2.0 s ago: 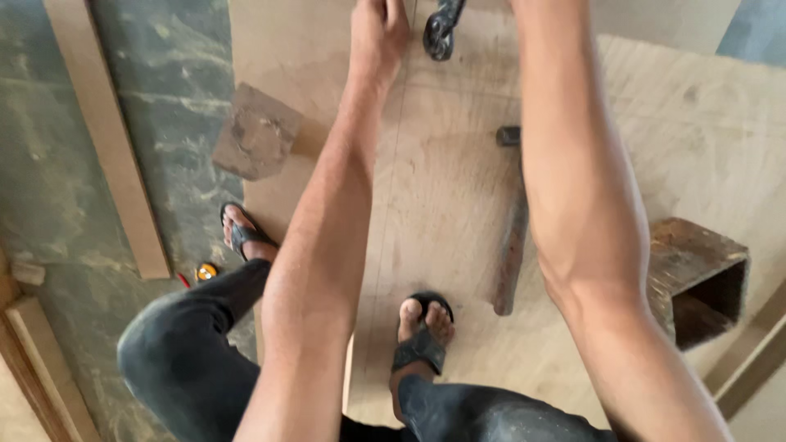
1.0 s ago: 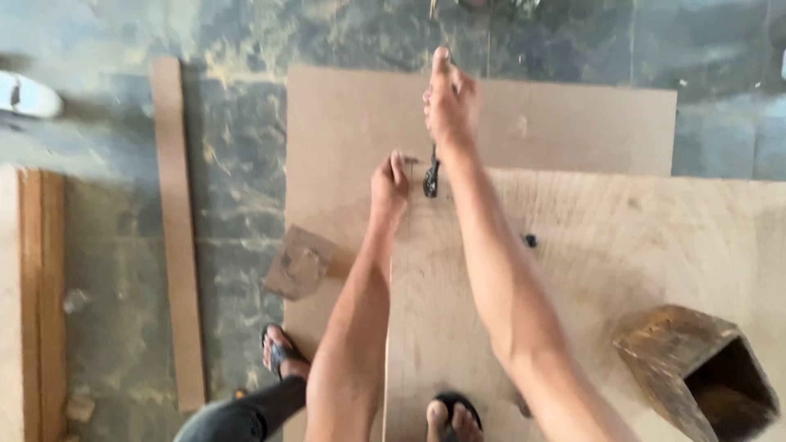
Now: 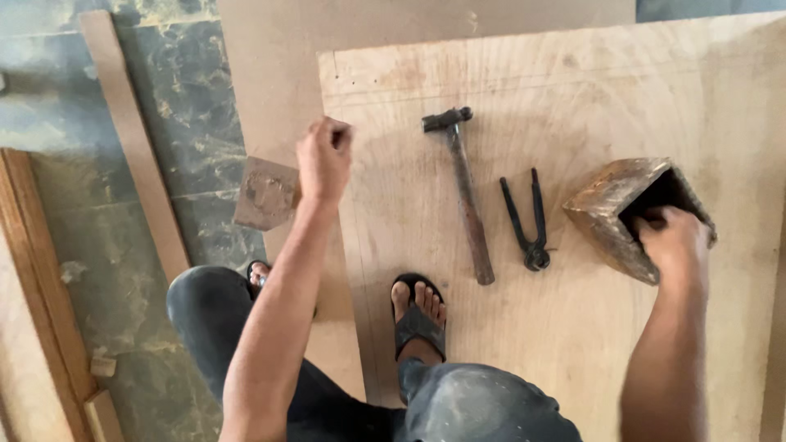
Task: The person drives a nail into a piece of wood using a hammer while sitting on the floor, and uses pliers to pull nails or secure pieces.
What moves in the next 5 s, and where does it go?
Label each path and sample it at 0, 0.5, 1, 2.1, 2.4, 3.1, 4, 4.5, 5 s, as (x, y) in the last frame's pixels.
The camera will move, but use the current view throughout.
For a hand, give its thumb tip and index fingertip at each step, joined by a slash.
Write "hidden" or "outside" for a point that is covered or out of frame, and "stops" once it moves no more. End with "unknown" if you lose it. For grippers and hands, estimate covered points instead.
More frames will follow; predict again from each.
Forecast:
ball-peen hammer with wooden handle: (465, 190) (465, 190) (465, 190) (419, 100) (409, 104) (505, 83) (450, 101) (437, 111) (435, 127)
small steel nail: hidden (675, 229) (419, 174) (350, 72) (350, 76) stops
left hand: (350, 129)/(347, 130) (401, 178)/(401, 181) (421, 186)/(418, 172) (350, 81)/(348, 75) (349, 81)/(349, 76) (367, 177)/(365, 149) stops
right hand: (638, 222)/(651, 216) (669, 237)/(675, 229) (421, 176)/(420, 167) (435, 150)/(446, 129) (418, 137)/(432, 135) (445, 141)/(450, 146) (420, 155)/(429, 162) (427, 162)/(436, 155) (418, 172)/(425, 169)

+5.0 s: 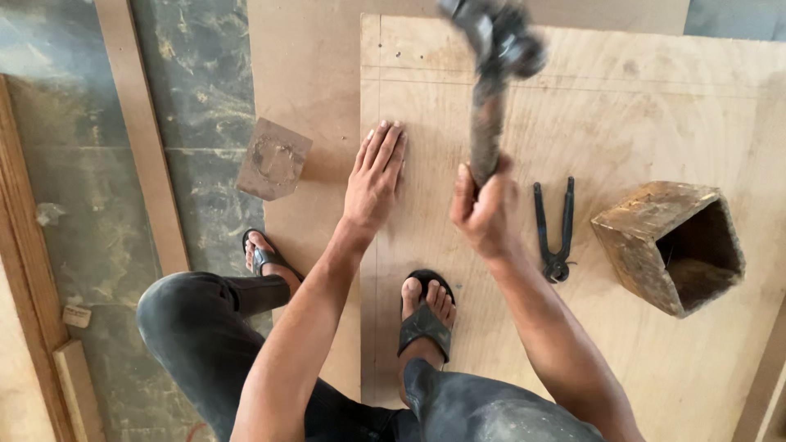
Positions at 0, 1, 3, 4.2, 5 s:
ball-peen hammer with wooden handle: (488, 120) (476, 213) stops
black metal pincers: (555, 233) (555, 233) (398, 18) (578, 11) (555, 269)
small steel nail: (398, 54) (398, 54) (413, 87) hidden hidden
left hand: (399, 162)/(401, 131) (398, 161)/(387, 124) (361, 9)/outside (407, 93)/(403, 50) (493, 159)/(499, 130)
right hand: (461, 167)/(468, 165) (531, 214)/(591, 188) outside outside (684, 253)/(673, 253)

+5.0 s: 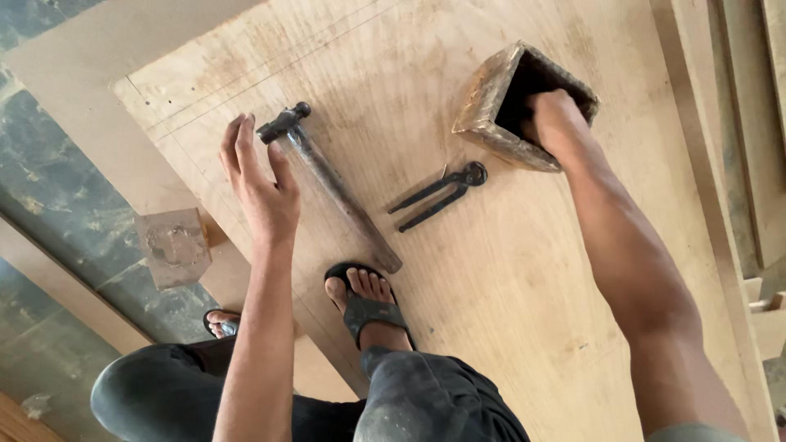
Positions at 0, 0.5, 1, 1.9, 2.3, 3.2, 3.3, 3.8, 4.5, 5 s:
ball-peen hammer with wooden handle: (335, 188) (335, 188) (335, 188) (333, 174) (256, 116) (207, 83) (229, 71) (241, 92) (271, 72) (257, 86)
small steel nail: hidden (572, 87) (286, 168) (152, 92) (160, 96) stops
left hand: (271, 147)/(251, 119) (291, 157)/(276, 134) (279, 182)/(267, 163) (147, 99)/(140, 94) (152, 103)/(145, 98) (172, 136)/(164, 124) (205, 163)/(201, 154) (241, 189)/(237, 189) (235, 188)/(231, 192) (234, 188)/(230, 192)
right hand: (533, 110)/(528, 114) (562, 105)/(564, 68) (285, 170)/(263, 126) (324, 185)/(324, 172) (262, 151)/(258, 121) (219, 133)/(220, 108) (218, 137)/(221, 115) (237, 146)/(252, 136) (259, 158)/(267, 141) (253, 158)/(261, 146)

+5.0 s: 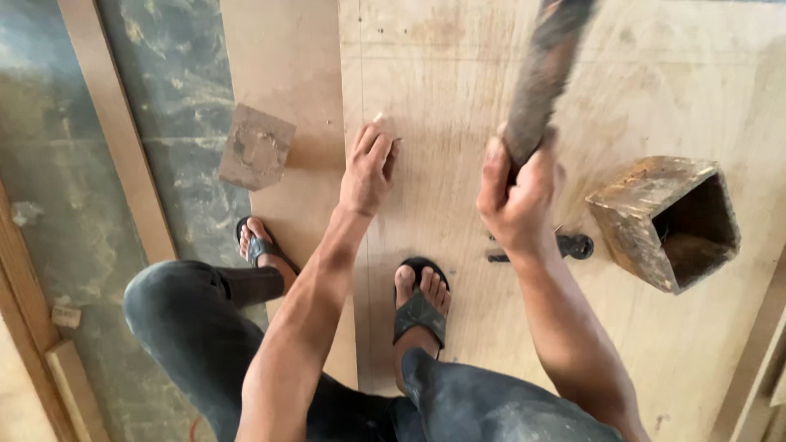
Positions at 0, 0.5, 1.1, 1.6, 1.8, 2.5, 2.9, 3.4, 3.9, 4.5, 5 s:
ball-peen hammer with wooden handle: (540, 86) (523, 63) (516, 40) (466, 83) (457, 87) (422, 93) (453, 103) (454, 128) (447, 123) stops
black metal pincers: (547, 248) (547, 248) (547, 248) (547, 248) (547, 248) (547, 248) (547, 248) (547, 248) (551, 242) (412, 3) outside
left hand: (395, 146)/(392, 147) (358, 132)/(345, 107) (363, 130)/(349, 99) (373, 126)/(361, 101) (375, 129)/(365, 102) (370, 131)/(362, 104) (371, 131)/(365, 104) (372, 136)/(362, 104) (358, 126)/(341, 96) (342, 64)/(341, 72) (347, 70)/(345, 81)
right hand: (497, 147)/(508, 140) (530, 70)/(562, 64) (528, 33)/(554, 22) (451, 114)/(462, 106) (447, 138)/(459, 129) (434, 152)/(445, 150) (443, 171)/(459, 164) (446, 169)/(451, 172) (533, 250)/(541, 223) outside outside

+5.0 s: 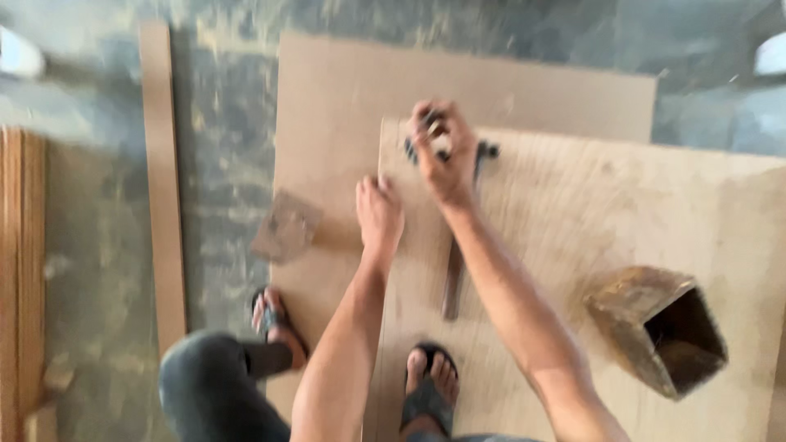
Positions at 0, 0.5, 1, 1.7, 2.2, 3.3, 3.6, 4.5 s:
ball-peen hammer with wooden handle: (461, 233) (461, 233) (461, 233) (461, 233) (461, 233) (461, 233) (461, 233) (481, 223)
black metal pincers: (429, 138) (408, 93) (412, 99) (431, 93) (549, 261) (542, 263) stops
small steel nail: hidden hidden hidden hidden hidden hidden (456, 239) (415, 136)
left hand: (385, 176)/(381, 183) (383, 163)/(375, 182) (386, 168)/(381, 189) (387, 167)/(382, 184) (426, 181)/(425, 149) (508, 280)/(518, 263) (457, 246)/(457, 234) (413, 141)/(411, 138)
right hand: (419, 124)/(419, 118) (394, 43)/(399, 63) (393, 23)/(389, 39) outside/(432, 32) (531, 216)/(557, 212) (581, 301)/(581, 280) (461, 237)/(463, 192) (478, 239)/(463, 226)

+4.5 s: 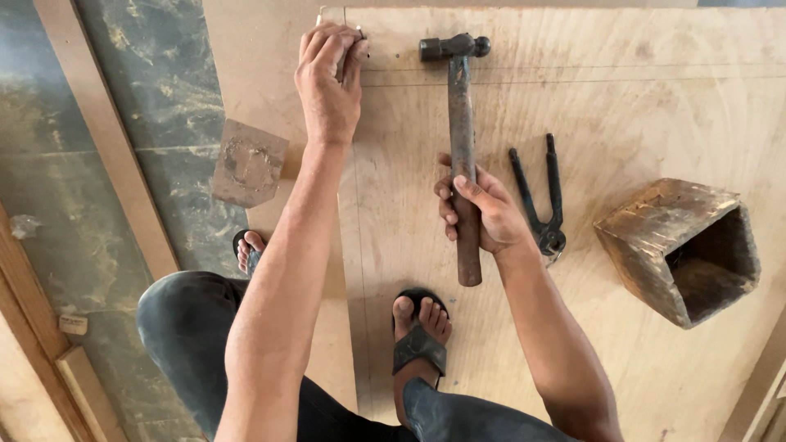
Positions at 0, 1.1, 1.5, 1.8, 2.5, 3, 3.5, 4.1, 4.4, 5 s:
ball-peen hammer with wooden handle: (463, 157) (456, 149) (457, 150) (461, 148) (435, 124) (439, 114) (490, 131) (441, 137) (506, 142) (418, 147)
small steel nail: (361, 37) (355, 50) (355, 51) (356, 54) (360, 61) (362, 58) (357, 63) stops
left hand: (359, 45)/(356, 41) (351, 55)/(348, 55) (352, 57)/(351, 56) (352, 60)/(351, 55) (357, 65)/(352, 61) (354, 68)/(351, 60) (351, 81)/(349, 69) (376, 192)/(378, 161) (379, 197)/(380, 164) (381, 205)/(381, 170)
right hand: (459, 179)/(441, 160) (448, 172)/(439, 164) (449, 167)/(440, 163) (452, 166)/(445, 164) (448, 160)/(466, 147) (450, 163)/(468, 150) (478, 181)/(488, 173) (444, 186)/(458, 184) (465, 202)/(476, 192) (434, 177)/(452, 171)

